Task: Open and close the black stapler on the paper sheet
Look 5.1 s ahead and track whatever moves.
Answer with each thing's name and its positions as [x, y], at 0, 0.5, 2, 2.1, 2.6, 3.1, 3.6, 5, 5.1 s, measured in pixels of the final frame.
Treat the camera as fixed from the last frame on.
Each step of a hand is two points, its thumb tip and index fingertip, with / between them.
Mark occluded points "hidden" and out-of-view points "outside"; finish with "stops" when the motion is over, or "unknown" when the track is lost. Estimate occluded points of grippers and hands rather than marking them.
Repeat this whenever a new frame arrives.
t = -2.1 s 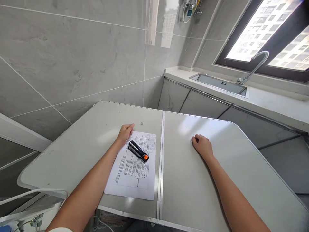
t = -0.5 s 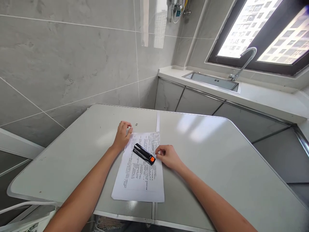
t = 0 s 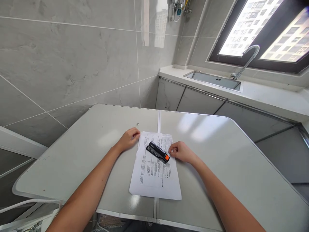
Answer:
black stapler with orange button: [158, 153] [155, 152] [156, 144] [156, 145] [156, 144] [159, 142] stops
left hand: [138, 136]/[139, 137] [143, 148]/[144, 147] [147, 150]/[144, 145] [147, 150]/[146, 144] [143, 132]/[149, 135] [143, 136]/[147, 133] [144, 131]/[146, 130] [140, 133]/[141, 127] [141, 134]/[142, 127]
right hand: [173, 154]/[170, 155] [157, 158]/[156, 151] [158, 148]/[157, 141] [159, 147]/[158, 142] [164, 148]/[156, 146] [165, 145]/[161, 142] [159, 147]/[160, 139] [181, 135]/[180, 136] [181, 134]/[179, 136]

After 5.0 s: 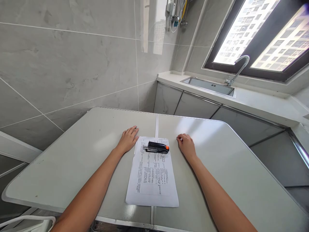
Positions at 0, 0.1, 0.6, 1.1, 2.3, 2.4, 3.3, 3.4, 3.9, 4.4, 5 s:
black stapler with orange button: [157, 148] [157, 148] [157, 148] [157, 148] [156, 147] [156, 147] [181, 145] [182, 150] [179, 153] stops
left hand: [138, 136]/[140, 130] [139, 137]/[140, 130] [134, 135]/[138, 135] [143, 140]/[142, 137] [143, 147]/[145, 148] [143, 147]/[144, 147] [153, 159]/[157, 148] [152, 158]/[157, 148] [162, 173]/[170, 159] stops
right hand: [179, 138]/[178, 140] [178, 138]/[176, 140] [181, 139]/[178, 139] [178, 138]/[175, 136] [158, 150]/[157, 144] [158, 149]/[157, 144] [183, 145]/[181, 141] [184, 150]/[181, 146] [180, 155]/[172, 147] [180, 154]/[170, 147] [179, 154]/[169, 147]

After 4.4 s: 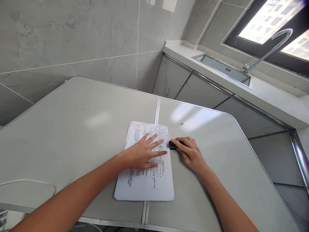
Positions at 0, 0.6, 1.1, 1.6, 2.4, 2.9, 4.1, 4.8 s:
black stapler with orange button: [177, 144] [175, 144] [175, 144] [183, 140] [150, 153] [181, 159] [181, 160] [184, 161]
printed paper sheet: [146, 161] [146, 161] [146, 161] [146, 161] [152, 164] [181, 169] stops
left hand: [157, 166]/[169, 154] [158, 166]/[169, 153] [157, 166]/[168, 153] [158, 166]/[168, 148] [110, 110]/[112, 116] [109, 109]/[110, 118] [118, 128]/[113, 139] [125, 136]/[120, 144]
right hand: [180, 148]/[171, 140] [180, 148]/[169, 140] [181, 151]/[166, 141] [186, 143]/[185, 138] [154, 158]/[153, 153] [184, 163]/[183, 157] [182, 164]/[182, 156] [196, 159]/[192, 152]

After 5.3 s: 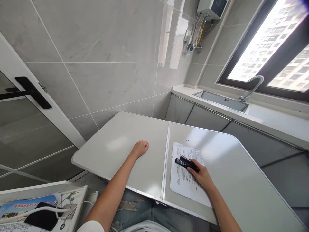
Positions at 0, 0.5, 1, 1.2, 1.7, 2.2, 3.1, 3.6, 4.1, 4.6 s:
black stapler with orange button: [187, 164] [176, 167] [151, 155] [150, 154] [148, 152] stops
printed paper sheet: [189, 173] [177, 176] [151, 165] [150, 164] [147, 161] [147, 161] [147, 161] [147, 161] [147, 161] [146, 159]
left hand: [149, 143]/[146, 149] [149, 143]/[145, 148] [137, 134]/[137, 139] [137, 134]/[137, 140] [144, 142]/[144, 138] [142, 141]/[142, 139] [139, 144]/[143, 141] [139, 143]/[141, 141] [138, 144]/[142, 141] [137, 142]/[139, 142]
right hand: [188, 166]/[188, 160] [177, 169]/[176, 163] [151, 161]/[150, 154] [154, 156]/[153, 148] [187, 140]/[185, 139] [160, 133]/[157, 130] [190, 147]/[190, 151] [189, 149]/[191, 152] [165, 154]/[164, 151] [160, 151]/[161, 149]

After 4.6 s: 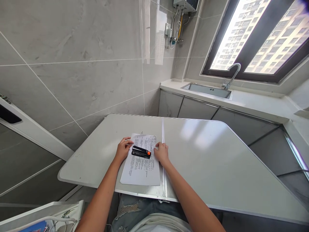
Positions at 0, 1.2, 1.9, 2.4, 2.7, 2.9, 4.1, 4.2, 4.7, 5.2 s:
black stapler with orange button: [141, 152] [141, 152] [159, 153] [162, 150] [162, 149] [162, 149] [156, 148] [156, 149] [165, 145] [165, 146]
printed paper sheet: [142, 160] [153, 162] [164, 162] stops
left hand: [131, 144]/[134, 144] [130, 144]/[132, 143] [145, 151]/[153, 145] [155, 155]/[155, 148] [154, 152]/[154, 150] [154, 153]/[154, 150] [138, 139]/[149, 141] [140, 140]/[149, 141] [141, 142]/[143, 141] [149, 148]/[153, 144]
right hand: [156, 149]/[156, 146] [166, 152]/[165, 141] [165, 151]/[164, 148] [163, 152]/[161, 147] [167, 147]/[166, 145] [174, 144]/[169, 149] [159, 151]/[153, 152] [158, 153]/[152, 153] [164, 148]/[164, 143] [157, 152]/[153, 148]

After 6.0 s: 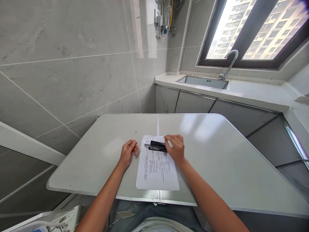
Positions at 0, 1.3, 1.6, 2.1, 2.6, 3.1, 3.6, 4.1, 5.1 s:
left hand: [135, 143]/[138, 143] [145, 145]/[146, 143] [145, 144]/[145, 141] [146, 145]/[147, 143] [149, 148]/[149, 146] stops
right hand: [165, 141]/[162, 139] [171, 140]/[167, 139] [168, 142]/[164, 142] [162, 143]/[159, 143] [156, 148]/[153, 143] stops

